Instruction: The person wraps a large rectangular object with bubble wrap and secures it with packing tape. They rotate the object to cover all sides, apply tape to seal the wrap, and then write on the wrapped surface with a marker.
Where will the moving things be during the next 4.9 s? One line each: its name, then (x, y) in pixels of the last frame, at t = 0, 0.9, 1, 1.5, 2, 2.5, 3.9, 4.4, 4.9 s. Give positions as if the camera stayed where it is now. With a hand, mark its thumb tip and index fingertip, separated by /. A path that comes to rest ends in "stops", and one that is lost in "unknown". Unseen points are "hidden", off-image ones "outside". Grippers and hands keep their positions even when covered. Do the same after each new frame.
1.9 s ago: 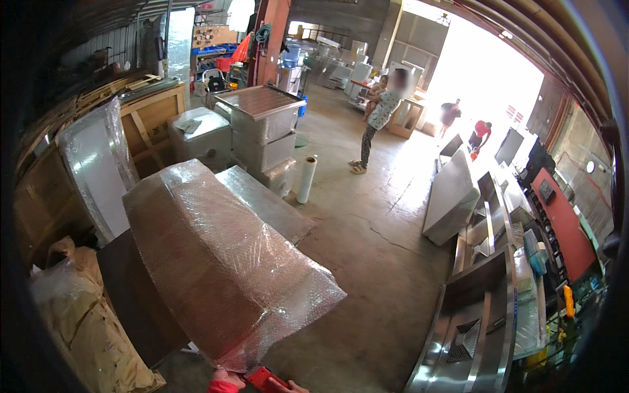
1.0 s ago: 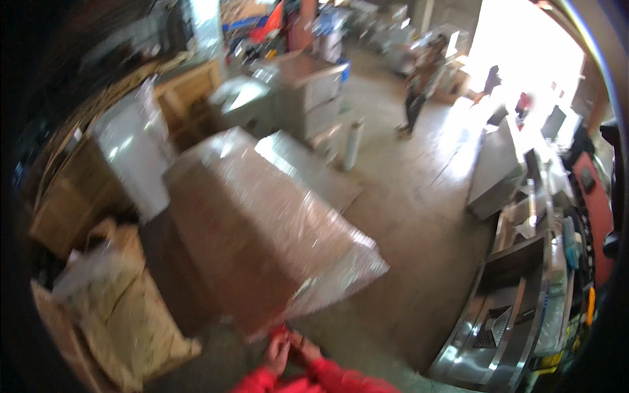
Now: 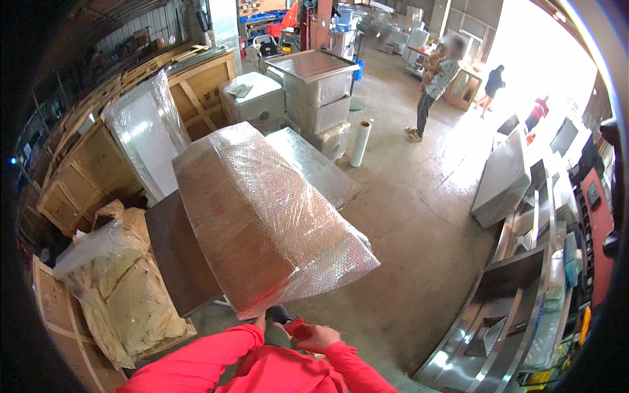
red tape dispenser with tape roll: (299, 329) (266, 209) stops
bubble wrap around a large cardboard box: (260, 218) (270, 197) (266, 202) (260, 215) (257, 216) (261, 215) (258, 219) stops
left hand: (259, 328)/(263, 315) (349, 297)/(345, 284) (352, 286)/(349, 264) (330, 274)/(335, 262) (320, 275)/(332, 260) (325, 269)/(333, 261) (338, 305)/(334, 296) (329, 297)/(319, 293) (332, 296)/(320, 286)
right hand: (299, 345)/(301, 330) (388, 246)/(385, 244) (370, 260)/(365, 258) (303, 292)/(303, 283) (296, 306)/(293, 294) (323, 282)/(322, 287) (347, 265)/(326, 264) (356, 263)/(340, 267) (335, 264)/(336, 260)

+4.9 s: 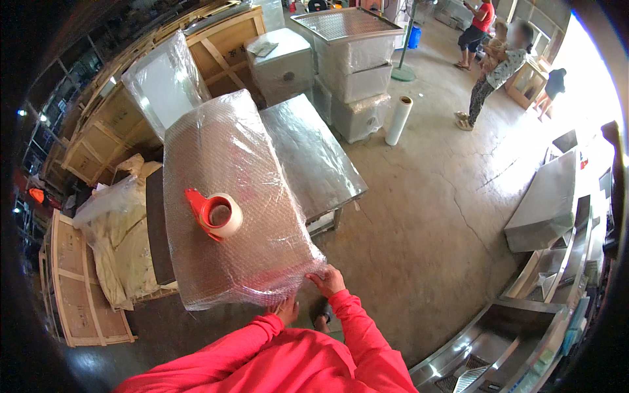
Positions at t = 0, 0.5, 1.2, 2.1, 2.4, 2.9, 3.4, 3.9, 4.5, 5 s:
red tape dispenser with tape roll: (216, 214) (216, 214) (233, 207) (314, 295) stops
bubble wrap around a large cardboard box: (236, 201) (232, 201) (253, 186) (242, 198) (235, 198) stops
left hand: (299, 305)/(292, 289) (302, 291)/(303, 281) (315, 299)/(321, 281) (307, 301)/(310, 279) (304, 291)/(312, 289) (306, 287)/(307, 281) (305, 283)/(305, 281) (300, 277)/(303, 275) (302, 287)/(306, 283) (310, 280)/(310, 278)
right hand: (307, 276)/(312, 270) (310, 276)/(315, 270) (239, 215)/(231, 196) (312, 310)/(330, 284) (315, 307)/(328, 280) stops

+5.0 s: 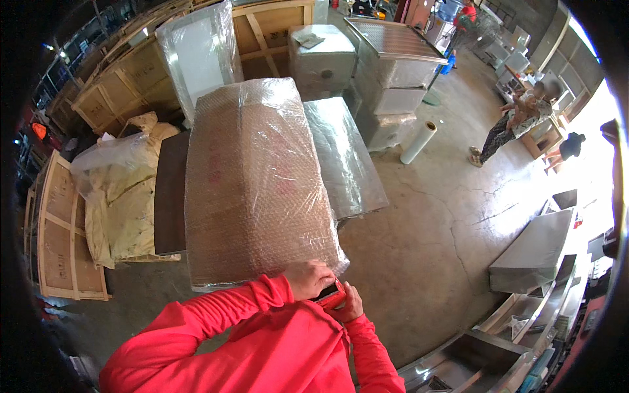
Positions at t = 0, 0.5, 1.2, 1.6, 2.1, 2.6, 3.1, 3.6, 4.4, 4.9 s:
red tape dispenser with tape roll: (331, 295) (338, 289) (348, 275) (349, 272) (353, 308) (324, 329) (295, 300) (289, 295) (178, 291) hidden
bubble wrap around a large cardboard box: (255, 185) (255, 185) (259, 182) (264, 178) (269, 179) (259, 194) stops
left hand: (332, 281)/(330, 279) (320, 269)/(318, 268) (320, 292)/(333, 279) (317, 272)/(327, 265) (324, 281)/(332, 264) (329, 307)/(321, 310) (321, 221)/(327, 207) (268, 284)/(299, 261) (254, 299)/(274, 296) (190, 260)/(205, 260)
right hand: (323, 308)/(344, 283) (335, 307)/(340, 288) (344, 291)/(343, 273) (346, 281)/(344, 265) (340, 320)/(362, 309) (307, 338)/(335, 330) (298, 302)/(310, 283) (295, 301)/(307, 286) (175, 297)/(192, 286) (184, 287)/(193, 283)

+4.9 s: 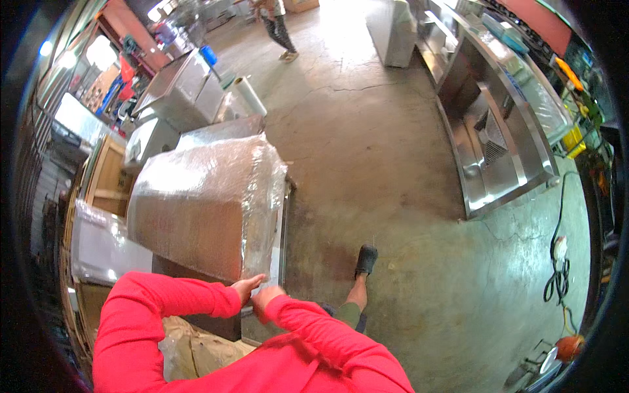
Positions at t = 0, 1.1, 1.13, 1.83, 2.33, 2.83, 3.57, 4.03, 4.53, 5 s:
red tape dispenser with tape roll: hidden (305, 225) (304, 226) (287, 218) (261, 324) (262, 307) (330, 173) (324, 104) (271, 76) (224, 92)
left hand: (245, 302)/(253, 290) (296, 160)/(290, 162) (290, 152)/(284, 153) (264, 171)/(261, 152) (269, 223)/(270, 209) (251, 296)/(252, 287) (172, 227)/(159, 233) (210, 198)/(185, 205) (186, 208)/(184, 235) (196, 204)/(194, 223)
right hand: (264, 317)/(265, 306) (312, 227)/(319, 209) (310, 227)/(315, 211) (293, 218)/(295, 204) (262, 329)/(264, 308) (269, 319)/(275, 306) (339, 189)/(333, 163) (338, 112)/(333, 97) (278, 76)/(277, 71) (226, 86)/(221, 91)

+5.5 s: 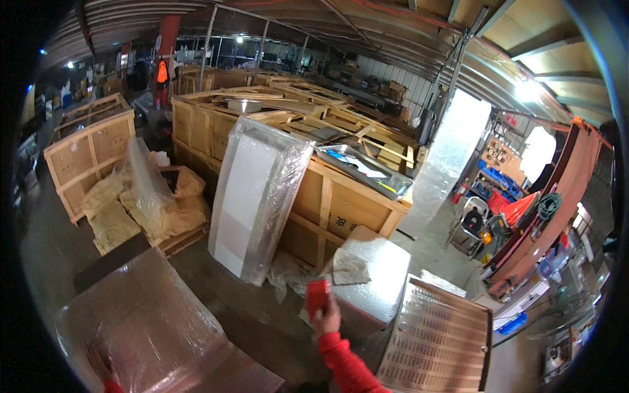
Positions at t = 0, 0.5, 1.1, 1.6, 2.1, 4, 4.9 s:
red tape dispenser with tape roll: (318, 299) (386, 261) hidden hidden hidden (385, 270) (385, 270)
black marker: hidden hidden (372, 174) (357, 182) (359, 193) (96, 187) (97, 306)
black marker cap: hidden hidden hidden (350, 179) hidden hidden (116, 355)
left hand: (108, 355)/(90, 343) (128, 322)/(112, 320) (163, 258)/(146, 253) (172, 240)/(156, 232) (165, 269)/(147, 262) (136, 243)/(146, 240) (107, 337)/(120, 360)
right hand: (317, 308)/(323, 292) (374, 264)/(379, 259) (369, 174)/(371, 175) (364, 186)/(364, 187) (371, 197)/(373, 199) (98, 194)/(99, 194) (105, 312)/(101, 314)

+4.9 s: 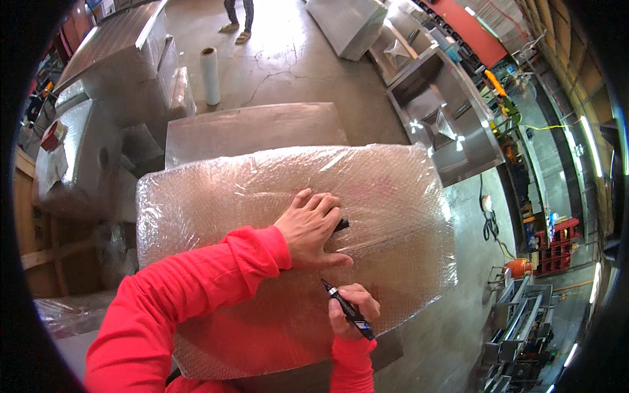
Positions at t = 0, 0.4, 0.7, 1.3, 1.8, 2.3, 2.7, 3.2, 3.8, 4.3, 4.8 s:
black marker: (349, 309) (333, 305) (341, 307) (356, 309) (356, 317) (350, 304) (353, 303) (355, 309) (366, 308) (364, 307) (373, 308)
right hand: (333, 299)/(343, 295) (318, 296)/(327, 289) (322, 300)/(331, 295) (341, 300)/(349, 296) (341, 302)/(350, 299) (336, 290)/(344, 288) (342, 287)/(350, 288) (343, 291)/(349, 295) (359, 290)/(363, 295) (353, 286)/(358, 291) (368, 290)/(371, 291)

